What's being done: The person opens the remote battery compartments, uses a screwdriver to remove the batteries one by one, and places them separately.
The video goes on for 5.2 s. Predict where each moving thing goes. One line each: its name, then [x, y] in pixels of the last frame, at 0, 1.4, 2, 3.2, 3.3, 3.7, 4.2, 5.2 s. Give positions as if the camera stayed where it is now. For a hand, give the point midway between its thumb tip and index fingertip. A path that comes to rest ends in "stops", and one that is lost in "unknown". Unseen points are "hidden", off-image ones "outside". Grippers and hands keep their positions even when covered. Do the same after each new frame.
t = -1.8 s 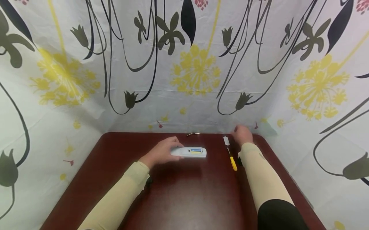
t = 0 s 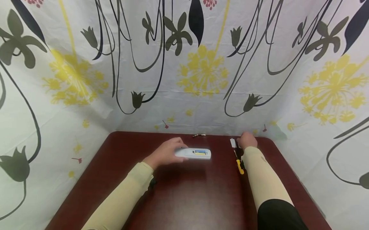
white remote with rounded ends: [193, 153] [193, 153] [194, 154] [194, 157] [194, 157] [194, 161] [194, 164] [193, 166]
yellow battery: [200, 155] [201, 154] [202, 156] [202, 158] [202, 159] [203, 162] [203, 165] [203, 168]
blue battery: [200, 152] [201, 151] [202, 154] [202, 156] [203, 156] [203, 160] [203, 163] [203, 165]
left hand: [191, 155] [192, 155] [194, 157] [195, 158] [195, 159] [194, 161] [192, 165] [192, 167]
right hand: [243, 142] [211, 145] [200, 157] [201, 159] [201, 160] [202, 163] [203, 166] [203, 168]

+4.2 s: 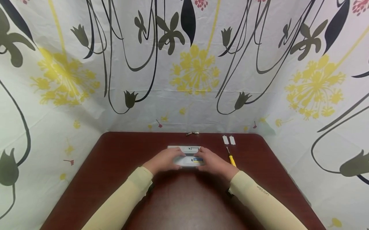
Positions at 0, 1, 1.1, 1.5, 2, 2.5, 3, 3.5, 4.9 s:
right hand: [198, 163] [197, 165] [197, 165] [198, 166] [198, 166] [198, 166] [198, 166] [198, 166] [217, 150]

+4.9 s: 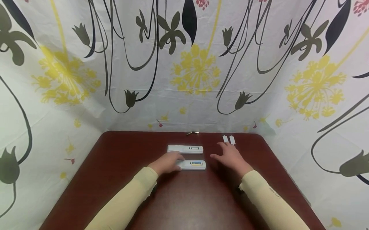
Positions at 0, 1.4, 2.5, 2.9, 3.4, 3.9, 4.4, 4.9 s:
right hand: [218, 150] [233, 154] [233, 158] [232, 156] [232, 158] [233, 158] [234, 158] [232, 155]

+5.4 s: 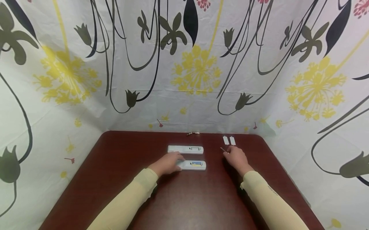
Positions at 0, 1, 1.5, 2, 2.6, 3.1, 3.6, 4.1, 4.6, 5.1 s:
yellow-handled screwdriver: [229, 155] [217, 156] [214, 157] [213, 158] [212, 159] [208, 158] [205, 158] [205, 159] [208, 159] [210, 156]
right hand: [229, 154] [216, 157] [212, 160] [211, 163] [213, 165] [208, 158] [207, 158] [206, 159] [212, 161] [213, 159]

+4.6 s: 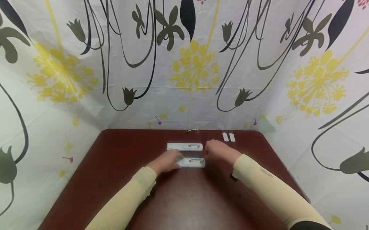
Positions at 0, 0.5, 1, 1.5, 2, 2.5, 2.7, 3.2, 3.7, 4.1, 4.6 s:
yellow-handled screwdriver: [208, 157] [209, 154] [211, 147] [212, 150] [212, 156] [211, 157] [210, 156] [209, 156] [208, 156] [208, 156] [207, 152]
yellow battery: [196, 162] [196, 161] [197, 152] stops
right hand: [212, 158] [212, 157] [211, 151] [211, 153] [213, 159] [212, 160] [212, 160] [205, 154] [206, 154] [211, 158] unknown

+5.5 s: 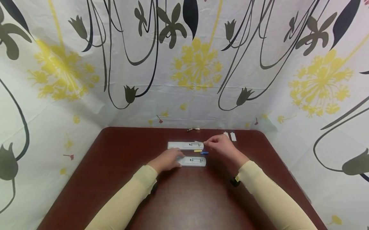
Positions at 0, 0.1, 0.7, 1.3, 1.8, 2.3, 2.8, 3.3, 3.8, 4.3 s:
yellow-handled screwdriver: [208, 144] [208, 144] [206, 145] [208, 145] [211, 145] [216, 146] [222, 147] [228, 149] [233, 151] [236, 152]
right hand: [208, 144] [208, 145] [207, 147] [209, 146] [212, 146] [218, 147] [223, 147] [230, 147] [235, 147] [237, 148]

